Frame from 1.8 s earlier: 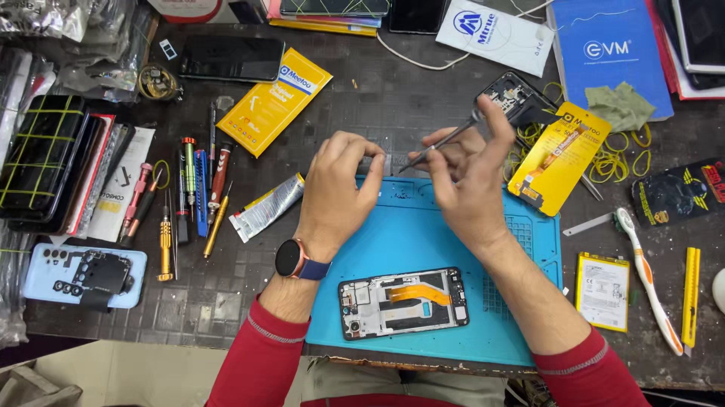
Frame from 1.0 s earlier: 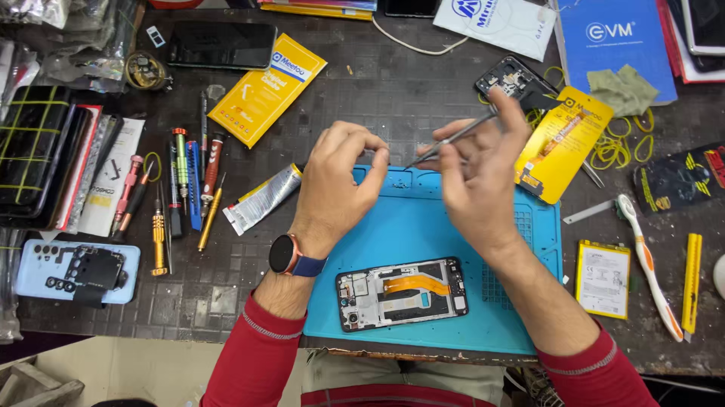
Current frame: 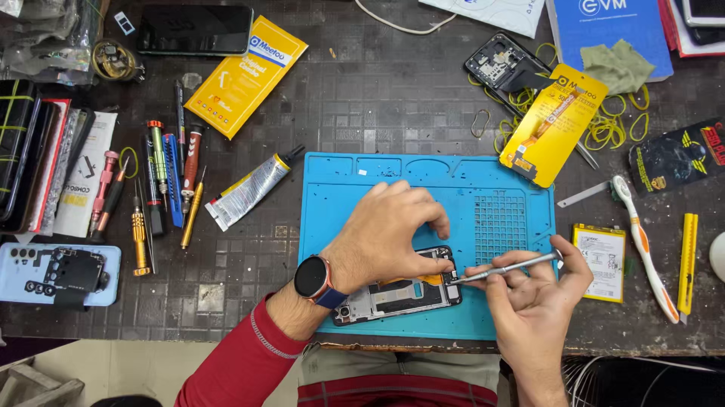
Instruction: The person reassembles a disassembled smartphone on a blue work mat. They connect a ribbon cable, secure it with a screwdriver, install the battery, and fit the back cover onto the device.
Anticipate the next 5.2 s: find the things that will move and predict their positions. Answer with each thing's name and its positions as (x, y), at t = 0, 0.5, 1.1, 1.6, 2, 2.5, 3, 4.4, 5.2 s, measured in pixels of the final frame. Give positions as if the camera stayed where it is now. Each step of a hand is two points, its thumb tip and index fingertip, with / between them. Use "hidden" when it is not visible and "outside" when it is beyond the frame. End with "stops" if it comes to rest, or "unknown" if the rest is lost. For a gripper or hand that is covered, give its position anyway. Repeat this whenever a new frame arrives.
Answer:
silver precision screwdriver: (507, 268) (507, 268) (510, 276) (477, 298) (473, 291) (458, 291) (459, 295) (460, 293) (471, 294)
right hand: (492, 277)/(551, 237) (491, 278)/(549, 239) (490, 286)/(556, 256) (461, 300)/(469, 293) (452, 299)/(467, 284) (444, 300)/(469, 286) (448, 305)/(469, 293) (458, 301)/(477, 286) (470, 301)/(494, 281)

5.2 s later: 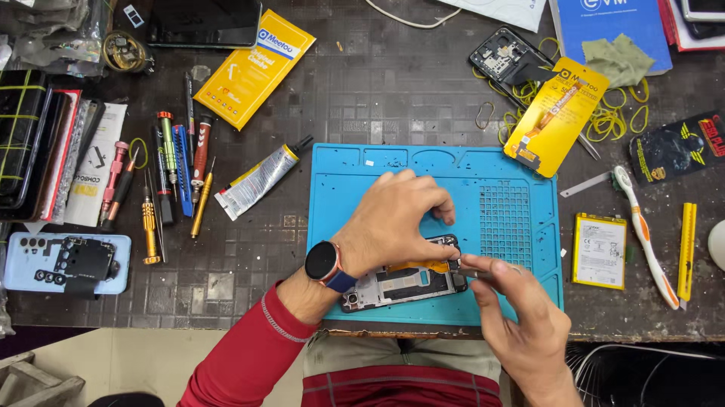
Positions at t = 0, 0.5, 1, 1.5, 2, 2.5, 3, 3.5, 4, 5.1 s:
silver precision screwdriver: (477, 274) (471, 275) (467, 271) (469, 273) (486, 269) (490, 274) (494, 271) (495, 274) (511, 267) (495, 277)
right hand: (475, 281)/(499, 258) (475, 302)/(484, 278) (475, 286)/(472, 264) (479, 288)/(483, 268) (479, 281)/(492, 255) (482, 291)/(487, 262) (474, 285)/(506, 253) (465, 281)/(515, 270) (480, 273)/(544, 257) (468, 276)/(518, 276)

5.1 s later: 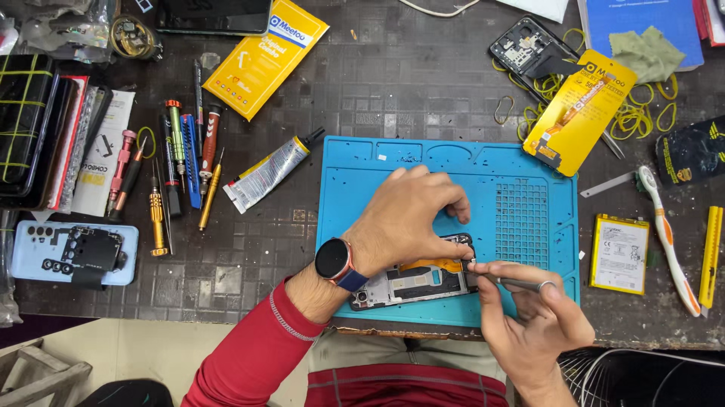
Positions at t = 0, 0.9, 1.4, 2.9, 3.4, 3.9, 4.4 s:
silver precision screwdriver: (513, 282) (511, 279) (509, 283) (515, 272) (507, 271) (524, 269) (479, 266)
left hand: (468, 259)/(457, 223) (453, 244)/(467, 230) (463, 258)/(461, 234) (466, 262)/(454, 236) stops
right hand: (483, 278)/(539, 282) (487, 281)/(547, 281) (484, 283)/(543, 288) (493, 275)/(557, 259) (483, 279)/(542, 256) (498, 276)/(567, 259) (467, 278)/(479, 267)

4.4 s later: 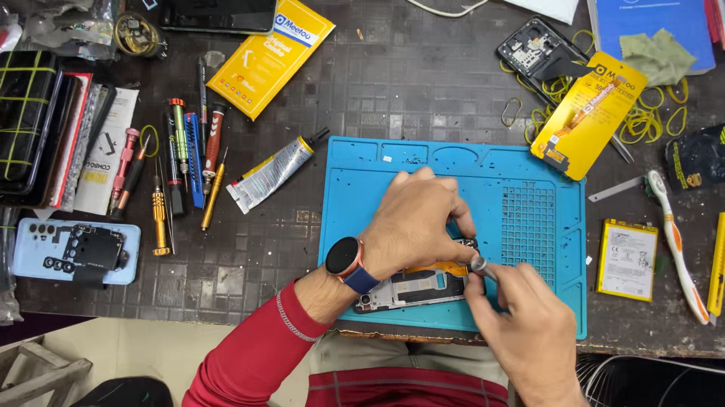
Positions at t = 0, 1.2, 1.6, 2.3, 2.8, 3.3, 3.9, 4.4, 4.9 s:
silver precision screwdriver: (485, 269) (481, 270) (523, 259) (472, 269) (476, 265) (570, 291) (540, 286) (528, 291) (539, 281)
right hand: (473, 280)/(485, 269) (471, 279)/(495, 277) (509, 268)/(514, 256) (462, 276)/(486, 283) (465, 273)/(484, 273) (546, 274)/(542, 276) (504, 281)/(583, 263) (494, 284)/(562, 275) (506, 277)/(581, 259)

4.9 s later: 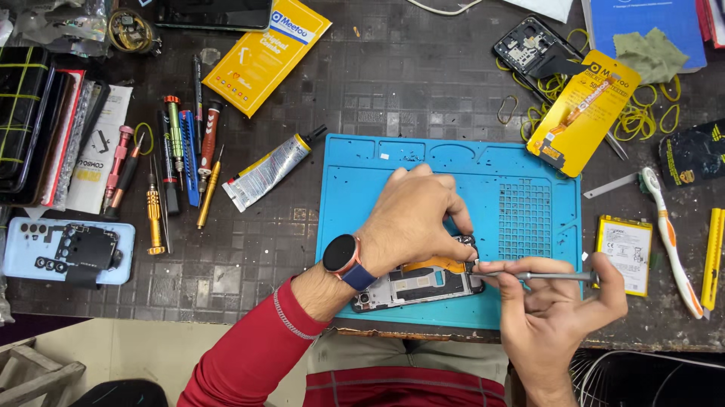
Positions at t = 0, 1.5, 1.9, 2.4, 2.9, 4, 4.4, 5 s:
silver precision screwdriver: (537, 276) (512, 272) (513, 269) (514, 270) (520, 272) (515, 268) (521, 266) (536, 255)
right hand: (504, 273)/(578, 253) (505, 277)/(520, 261) (497, 282)/(524, 255) (498, 284)/(520, 245) (499, 283)/(540, 250) (489, 278)/(554, 263) (491, 278)/(558, 249) (512, 264)/(607, 223)

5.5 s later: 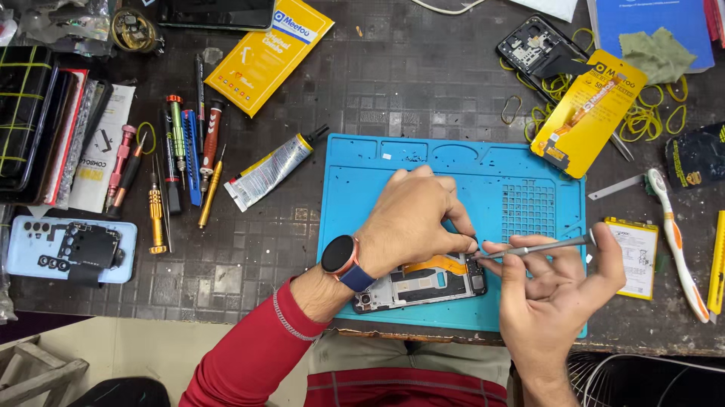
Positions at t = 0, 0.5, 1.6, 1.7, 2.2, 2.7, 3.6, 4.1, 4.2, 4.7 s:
silver precision screwdriver: (535, 249) (532, 250) (504, 264) (503, 261) (497, 266) (496, 265) (497, 266) (562, 226) (579, 200) (540, 139)
left hand: (471, 254)/(465, 239) (469, 254)/(464, 239) (471, 253)/(463, 239) (471, 255)/(463, 240) (472, 256)/(462, 238) (471, 257)/(462, 238) (470, 257)/(462, 239) (474, 258)/(469, 240) (473, 258)/(465, 238) (467, 273)/(467, 243)
right hand: (510, 258)/(597, 225) (509, 258)/(593, 227) (480, 265)/(538, 254) (486, 275)/(536, 252) (487, 275)/(524, 247) (485, 275)/(523, 251) (478, 269)/(531, 259) (532, 231)/(612, 187) (557, 202)/(632, 146) (530, 151)/(542, 91)

